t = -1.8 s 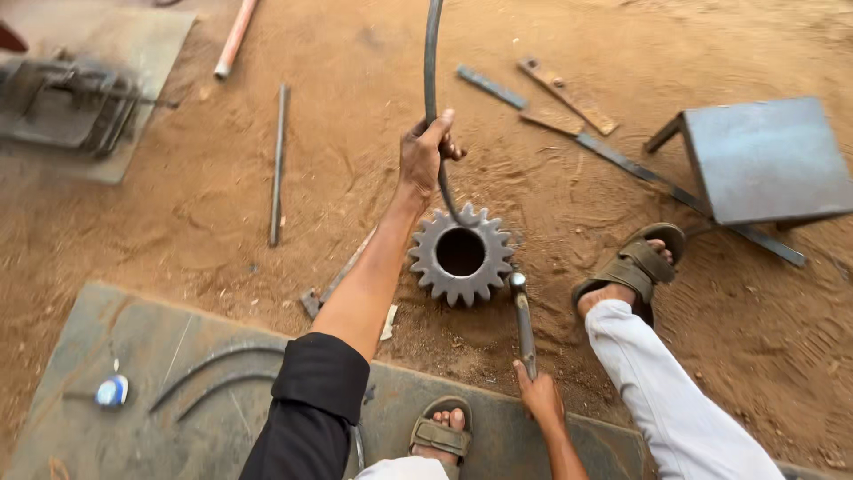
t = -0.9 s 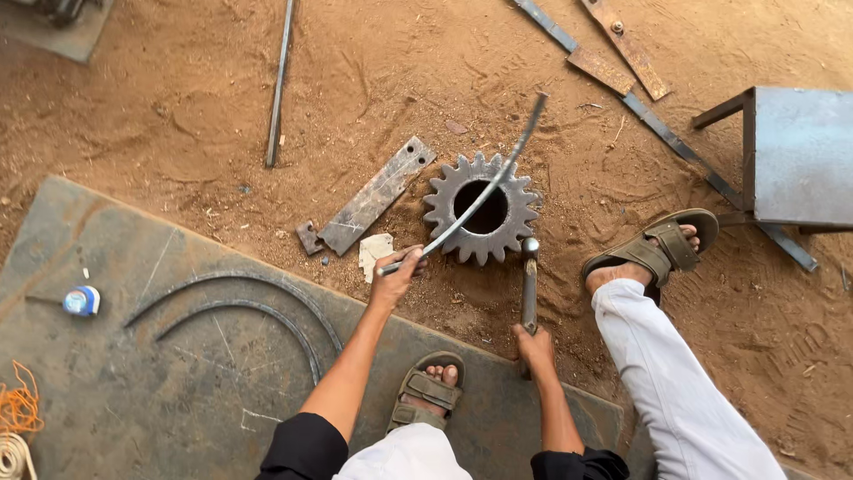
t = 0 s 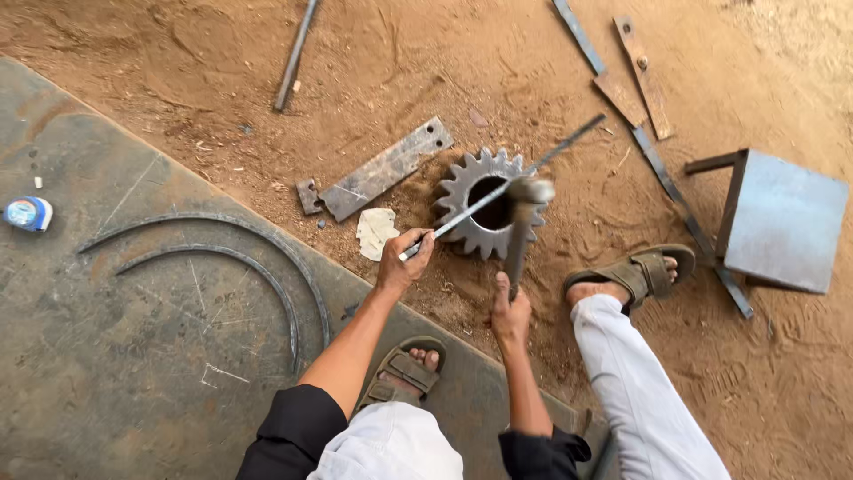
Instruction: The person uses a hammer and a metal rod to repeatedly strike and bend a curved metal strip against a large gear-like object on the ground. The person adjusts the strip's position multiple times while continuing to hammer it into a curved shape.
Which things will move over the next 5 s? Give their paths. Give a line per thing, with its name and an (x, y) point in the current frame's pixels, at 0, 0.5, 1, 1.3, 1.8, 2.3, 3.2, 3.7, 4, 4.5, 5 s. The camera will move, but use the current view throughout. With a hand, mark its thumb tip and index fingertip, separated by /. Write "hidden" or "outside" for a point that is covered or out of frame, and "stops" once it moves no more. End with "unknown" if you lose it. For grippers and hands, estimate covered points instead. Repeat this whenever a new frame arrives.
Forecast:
curved metal strip: (501, 189) (495, 200) (486, 197) (480, 197) (478, 212) (460, 207) (451, 213) (446, 222) (470, 227) stops
wooden-handled hammer: (520, 233) (775, 310) (759, 194) (538, 220) (830, 303) (671, 198) (796, 280) (658, 192) outside (672, 276) (644, 211)
left hand: (429, 232)/(430, 232) (424, 241)/(419, 248) (414, 235)/(408, 240) (410, 229)/(404, 233) (403, 227)/(401, 224) (394, 225)/(386, 227) (379, 210)/(372, 215) (375, 212)/(363, 218) (400, 231)/(388, 239) stops
right hand: (503, 264)/(501, 284) (652, 281)/(632, 246) (643, 274)/(620, 259) (525, 264)/(520, 278) (662, 272)/(639, 260) (605, 280)/(577, 285) (612, 288)/(599, 270) (590, 286)/(574, 290) (678, 397)/(663, 342) (571, 293)/(573, 288) (597, 296)/(581, 294)

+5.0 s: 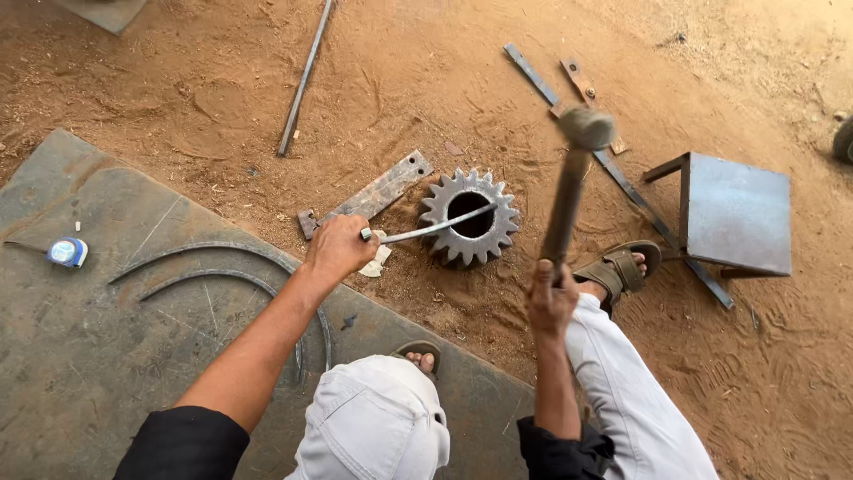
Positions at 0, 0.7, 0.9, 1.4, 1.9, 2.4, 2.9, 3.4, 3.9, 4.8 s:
curved metal strip: (431, 229) (429, 225) (432, 223) (425, 218) (426, 262) (409, 255) (474, 223) (451, 216) (467, 204) (473, 206)
wooden-handled hammer: (570, 191) (505, 233) (552, 184) (495, 253) (493, 277) (491, 284) (486, 283) (494, 278) (488, 280) (485, 276)
left hand: (375, 237)/(362, 241) (378, 238)/(364, 242) (376, 243)/(368, 243) (375, 242)/(361, 243) (348, 256)/(353, 274) (376, 204)/(361, 235) (527, 171)/(501, 181) (362, 233)/(375, 255) (380, 180)/(375, 180) (375, 183)/(367, 194)
right hand: (544, 266)/(536, 272) (497, 279)/(502, 301) (527, 258)/(531, 265) (478, 308)/(486, 332) (472, 317)/(475, 349) (470, 321)/(472, 350) (464, 319)/(467, 349) (467, 313)/(467, 339) (466, 314)/(468, 341) (464, 312)/(471, 320)

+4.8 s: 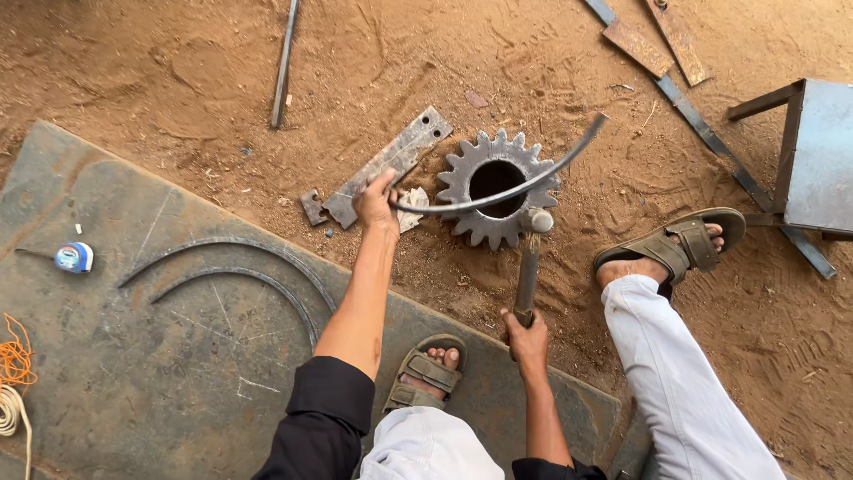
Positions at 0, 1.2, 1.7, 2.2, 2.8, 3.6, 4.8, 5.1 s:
curved metal strip: (510, 193) (518, 176) (508, 178) (492, 161) (492, 185) (473, 196) (463, 212) (458, 211)
wooden-handled hammer: (529, 269) (735, 300) (687, 186) (555, 219) (676, 223) (542, 231) outside (564, 210)
left hand: (391, 175)/(383, 189) (436, 202)/(435, 203) (435, 207)/(436, 208) (418, 201)/(421, 206) (419, 213)/(421, 226) (403, 212)/(407, 219) (388, 202)/(387, 219) (384, 199)/(380, 205)
right hand: (504, 313)/(513, 319) (565, 236)/(567, 224) (605, 267)/(590, 265) (517, 262)/(519, 279) (528, 231)/(538, 237) (509, 269)/(514, 283) (616, 249)/(634, 248) (524, 280)/(537, 295)

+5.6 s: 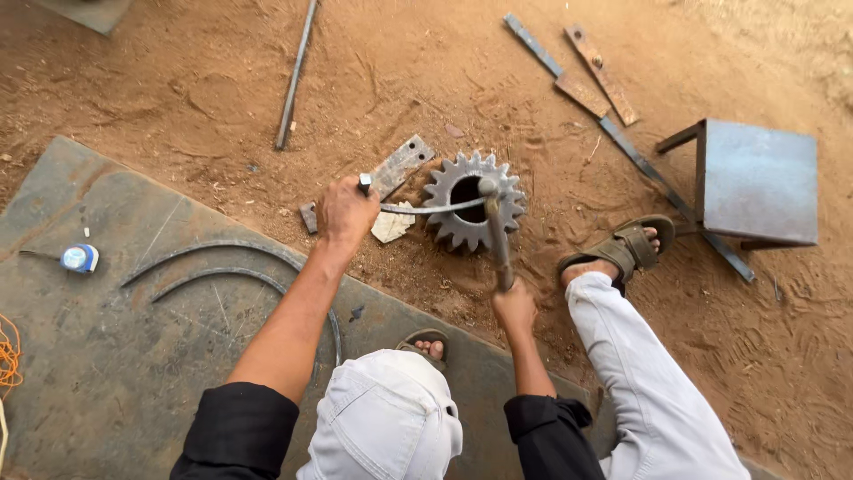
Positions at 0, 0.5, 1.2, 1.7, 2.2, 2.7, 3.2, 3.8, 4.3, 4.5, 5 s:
curved metal strip: (426, 209) (421, 246) (429, 210) (466, 130) (482, 186) (497, 179) (493, 187) (490, 186) (484, 195) (478, 188) (470, 201)
wooden-handled hammer: (497, 233) (513, 262) (501, 266) (495, 272) (505, 267) (497, 257) (495, 249) (522, 204) (649, 175) (653, 201) (667, 171)
left hand: (376, 188)/(369, 198) (359, 214)/(356, 237) (471, 129)/(428, 154) (472, 227)/(456, 224) (454, 257)/(444, 256) (427, 226)/(421, 222) (433, 220)/(421, 225) (427, 235)/(428, 238) (423, 231)/(421, 231) (413, 231)/(412, 231) (407, 233)/(404, 235)
right hand: (501, 280)/(504, 280) (503, 327)/(500, 332) (491, 327)/(491, 333) (488, 327)/(491, 337) (492, 322)/(495, 336) (478, 289)/(490, 303) (482, 278)/(485, 298) (483, 227)/(494, 234) (585, 209)/(573, 207) (506, 203)/(513, 209) (581, 197)/(575, 198)

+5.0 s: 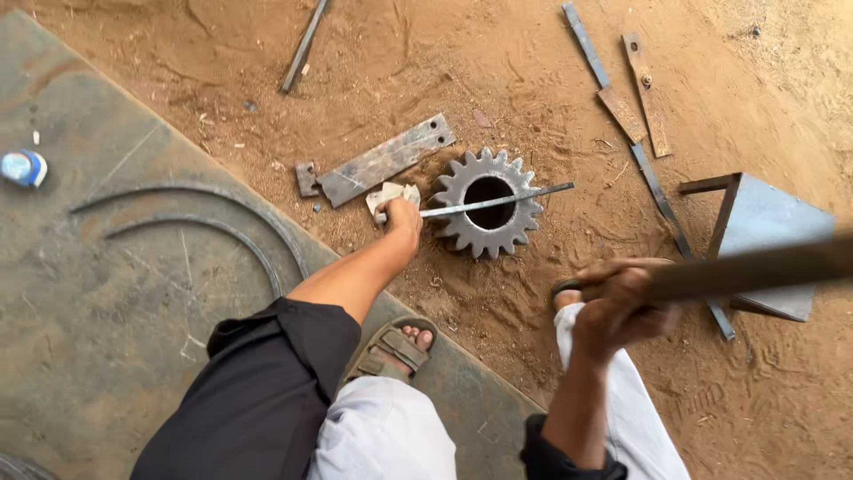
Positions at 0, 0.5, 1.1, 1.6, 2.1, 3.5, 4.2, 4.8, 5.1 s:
curved metal strip: (477, 205) (459, 198) (455, 197) (445, 210) (439, 213) (497, 260) (493, 244) (489, 238) (458, 222)
wooden-handled hammer: (746, 272) (574, 209) (560, 224) (512, 248) (516, 267) (499, 297) (497, 292) stops
left hand: (400, 226)/(396, 227) (385, 219)/(382, 220) (365, 213)/(369, 214) (343, 202)/(352, 202) (350, 200)/(351, 202) (462, 312)/(442, 335) (445, 307)/(435, 322) (442, 303)/(425, 324) (416, 278)/(407, 303)
right hand: (628, 270)/(617, 264) (522, 274)/(522, 278) (514, 291)/(515, 295) (494, 284)/(506, 294) (492, 318)/(510, 324) (472, 338)/(475, 351) (468, 336)/(472, 346) stops

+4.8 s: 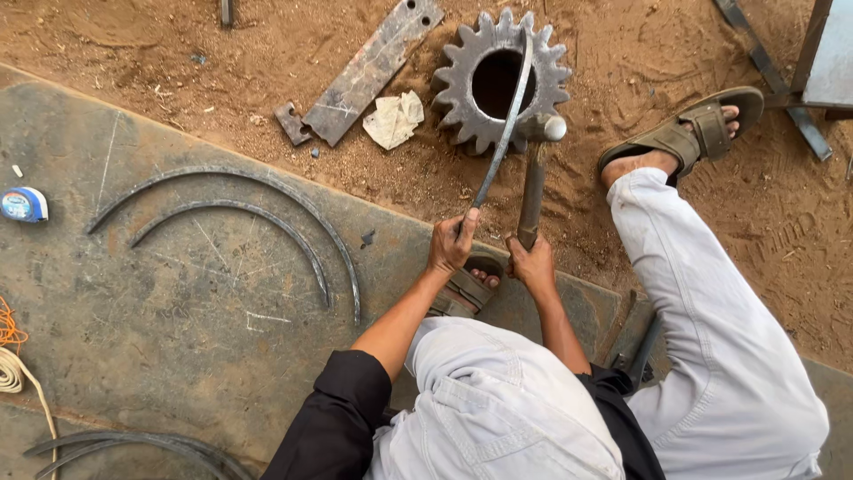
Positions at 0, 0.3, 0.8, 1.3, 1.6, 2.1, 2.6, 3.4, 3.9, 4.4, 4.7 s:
curved metal strip: (510, 127) (469, 118) (438, 109) (428, 104) (421, 104) (502, 160) (524, 171) (514, 161) (486, 186) (486, 187) (501, 140)
wooden-handled hammer: (533, 184) (531, 180) (620, 89) (591, 63) (521, 107) (549, 205) (543, 197) (542, 194) (567, 184) (559, 177) (534, 170)
left hand: (474, 216)/(462, 241) (438, 196)/(437, 225) (406, 172)/(405, 202) (398, 173)/(404, 204) (390, 172)/(391, 205) (467, 227)/(459, 248) (485, 244)/(473, 257) (475, 232)/(463, 250) (461, 211)/(430, 219) (454, 215)/(429, 220) (472, 205)/(460, 225)
right hand: (509, 239)/(517, 246) (507, 235)/(514, 246) (571, 176)/(558, 181) (545, 148)/(535, 162) (509, 165)/(518, 185) (531, 242)/(532, 270) (525, 237)/(525, 263) (522, 234)/(520, 258) (549, 229)/(540, 249) (535, 222)/(529, 237) (519, 225)/(528, 237)

